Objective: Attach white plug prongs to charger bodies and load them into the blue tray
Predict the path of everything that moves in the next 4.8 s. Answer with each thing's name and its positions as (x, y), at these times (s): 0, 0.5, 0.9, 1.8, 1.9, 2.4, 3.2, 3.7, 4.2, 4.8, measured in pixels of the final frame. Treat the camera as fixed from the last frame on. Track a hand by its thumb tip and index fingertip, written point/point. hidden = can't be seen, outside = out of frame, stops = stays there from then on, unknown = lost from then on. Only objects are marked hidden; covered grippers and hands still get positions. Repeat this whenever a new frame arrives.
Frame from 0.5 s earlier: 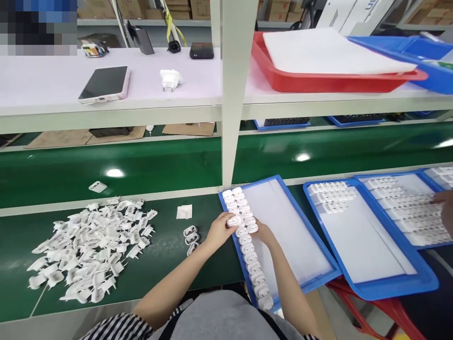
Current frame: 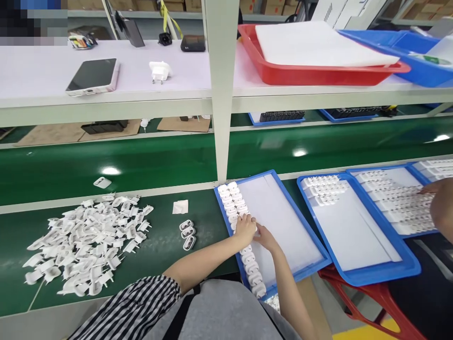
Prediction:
white charger body: (103, 182) (103, 182) (103, 182) (142, 252) (146, 262) (152, 260) (152, 260) (152, 260) (151, 260) (155, 259)
white paper sheet: (180, 207) (180, 207) (180, 207) (180, 207) (180, 207) (180, 207) (180, 213) (153, 252) (149, 252) (149, 252)
white plug prong cap: hidden hidden hidden hidden hidden hidden (175, 220) (150, 246) (148, 259) (155, 255)
left hand: (254, 232)/(253, 222) (181, 243)/(178, 240) (164, 254)/(162, 227) (154, 247)/(157, 236) (155, 264)/(158, 250) (138, 241)/(140, 239) (175, 225)/(177, 216) (147, 252)/(156, 246) (146, 270)/(147, 249) (151, 264)/(152, 256)
right hand: (255, 236)/(251, 221) (246, 231)/(247, 221) (257, 227)/(263, 221) (172, 265)/(174, 261) (169, 268)/(171, 262) (165, 289)/(167, 279) (171, 273)/(172, 264) (155, 254)/(152, 241) (149, 260)/(147, 258) (155, 259)/(152, 256)

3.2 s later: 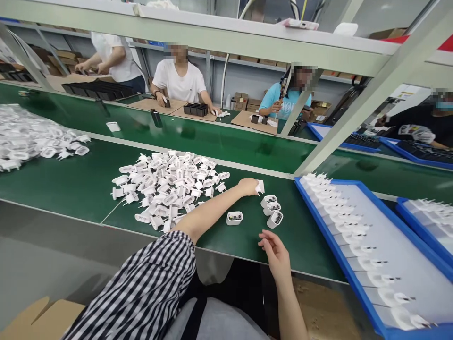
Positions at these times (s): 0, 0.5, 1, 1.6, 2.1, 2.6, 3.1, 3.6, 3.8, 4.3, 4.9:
white charger body: (234, 218) (234, 218) (233, 218) (236, 220) (237, 220) (237, 220) (234, 219) (235, 221) (234, 220) (239, 232) (301, 230)
white paper sheet: (260, 186) (241, 209) stops
white plug prong cap: (256, 190) (243, 198) (237, 214) (238, 214) (238, 216) (238, 216) (237, 214) (238, 216) (237, 216) (241, 228) (305, 227)
white plug prong cap: hidden hidden hidden hidden hidden hidden hidden hidden hidden (221, 184) (262, 208)
left hand: (258, 194)/(258, 187) (241, 203)/(246, 202) (232, 224)/(231, 206) (234, 222)/(231, 217) (235, 225)/(233, 218) (232, 225)/(229, 224) (233, 225)/(231, 219) (229, 225)/(231, 220) (231, 228)/(230, 224) (217, 190)/(226, 182) (265, 213)/(264, 208)
right hand: (265, 238)/(263, 230) (250, 208)/(249, 193) (238, 214)/(234, 212) (239, 219)/(234, 214) (239, 220)/(235, 214) (239, 220)/(236, 217) (239, 220)/(237, 219) (238, 221)/(234, 218) (236, 222)/(233, 219) (240, 236)/(241, 228) (299, 235)/(308, 230)

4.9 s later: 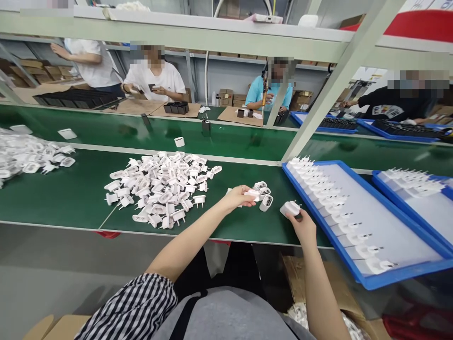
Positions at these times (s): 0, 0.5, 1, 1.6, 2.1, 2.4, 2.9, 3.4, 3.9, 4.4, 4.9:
white charger body: (266, 203) (267, 203) (262, 216) (262, 218) (263, 217) (264, 217) (272, 221) (279, 218) (286, 216) stops
white charger body: (180, 142) (180, 142) (180, 142) (180, 142) (180, 142) (180, 142) (180, 142) (240, 140) (231, 210) stops
white plug prong cap: (252, 194) (294, 207) (266, 213) (265, 214) (265, 212) (266, 212) (276, 219) (282, 216) (289, 213) stops
white plug prong cap: hidden hidden hidden hidden hidden hidden hidden hidden hidden (223, 199) (235, 207)
left hand: (255, 198)/(254, 194) (274, 218)/(266, 201) (259, 221)/(263, 209) (259, 219)/(263, 209) (261, 222)/(258, 216) (259, 222)/(259, 216) (241, 180)/(240, 173) (238, 146)/(237, 144) (228, 219)/(230, 204) (224, 202)/(221, 193) (230, 219)/(226, 202)
right hand: (288, 214)/(296, 209) (291, 210)/(285, 210) (269, 214)/(266, 210) (266, 217)/(262, 209) (266, 219)/(262, 216) (266, 219)/(262, 218) (277, 222)/(272, 217) unknown

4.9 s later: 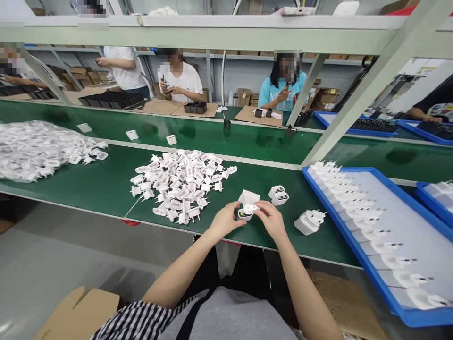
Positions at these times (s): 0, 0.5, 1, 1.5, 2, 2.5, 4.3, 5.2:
white charger body: (280, 198) (280, 198) (280, 198) (280, 198) (280, 198) (280, 198) (259, 221) (294, 235)
white charger body: (245, 214) (244, 213) (244, 214) (262, 225) (289, 219) stops
white charger body: (171, 140) (171, 140) (171, 140) (171, 140) (171, 140) (171, 140) (171, 140) (262, 142)
white plug prong cap: (250, 208) (245, 209) (245, 210) (263, 222) (291, 217) stops
white plug prong cap: hidden hidden hidden hidden (218, 179) (297, 224) (261, 217) (296, 233)
left hand: (244, 219)/(240, 202) (244, 217)/(243, 206) (243, 219)/(241, 214) (261, 231)/(260, 224) (222, 190)/(224, 183) (286, 204)/(286, 212) (252, 226)/(252, 222) (262, 153)/(255, 141)
right hand: (255, 209)/(251, 206) (248, 213)/(243, 207) (249, 214)/(245, 213) (265, 225)/(264, 226) (306, 236)/(306, 236) (299, 231)/(295, 225) (261, 225)/(260, 223) (297, 240)/(298, 234)

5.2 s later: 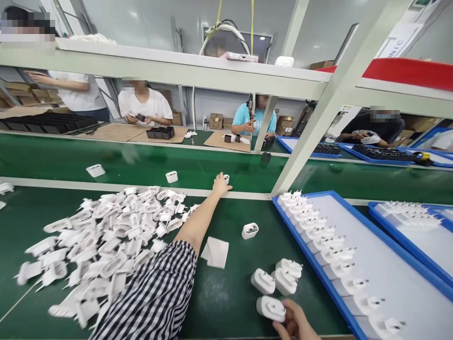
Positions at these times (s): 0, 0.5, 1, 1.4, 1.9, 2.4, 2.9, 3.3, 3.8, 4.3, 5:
white charger body: (250, 230) (250, 230) (230, 255) (221, 267) stops
white charger body: (226, 178) (245, 223) (210, 280) (210, 280) (205, 281) (211, 259) (211, 256) (213, 250) (239, 246) (280, 247) (281, 248)
white charger body: (171, 177) (171, 177) (171, 177) (171, 177) (171, 177) (171, 177) (171, 177) (171, 177) (171, 177) (255, 185) (211, 246)
white plug prong cap: hidden hidden hidden (166, 221) (221, 269) (218, 247) (217, 245) (217, 241) (242, 241) (259, 243) (283, 245)
left hand: (230, 186)/(222, 173) (246, 218)/(249, 215) (228, 272)/(231, 233) (166, 230)/(172, 224) (211, 277)/(214, 279) (214, 256)/(217, 240) (215, 254)/(216, 245) (214, 258)/(210, 251) (228, 207)/(227, 200) (253, 189)/(252, 185) (195, 232)/(197, 212)
right hand: (276, 315)/(277, 299) (285, 337)/(283, 314) outside outside (218, 280)/(218, 257) (220, 251)/(216, 246) (221, 248)/(216, 242) (221, 255)/(218, 246) (246, 250)/(241, 242) (287, 251)/(281, 241) (230, 320)/(227, 285)

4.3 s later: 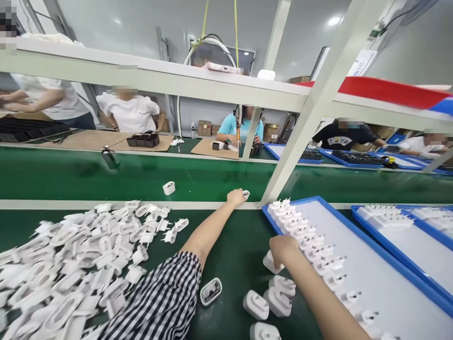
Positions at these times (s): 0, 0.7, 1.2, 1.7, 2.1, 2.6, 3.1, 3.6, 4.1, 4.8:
white charger body: (245, 195) (198, 268) stops
white charger body: (168, 188) (168, 188) (168, 188) (213, 195) (209, 229) (201, 249) (188, 327) (189, 334) (187, 339) outside
white plug prong cap: (251, 259) (276, 259) stops
white plug prong cap: hidden (179, 229) (196, 205) (214, 201) (212, 257) (204, 291) (187, 333) (189, 330) (191, 326) outside
left hand: (243, 198)/(242, 194) (180, 253)/(183, 228) (194, 208)/(197, 202) (212, 202)/(214, 201) (206, 259)/(213, 247) (193, 288)/(202, 276) outside/(187, 312) outside/(185, 322) outside/(180, 332) outside
right hand: (280, 266)/(273, 255) outside/(215, 321) outside/(231, 319) unknown

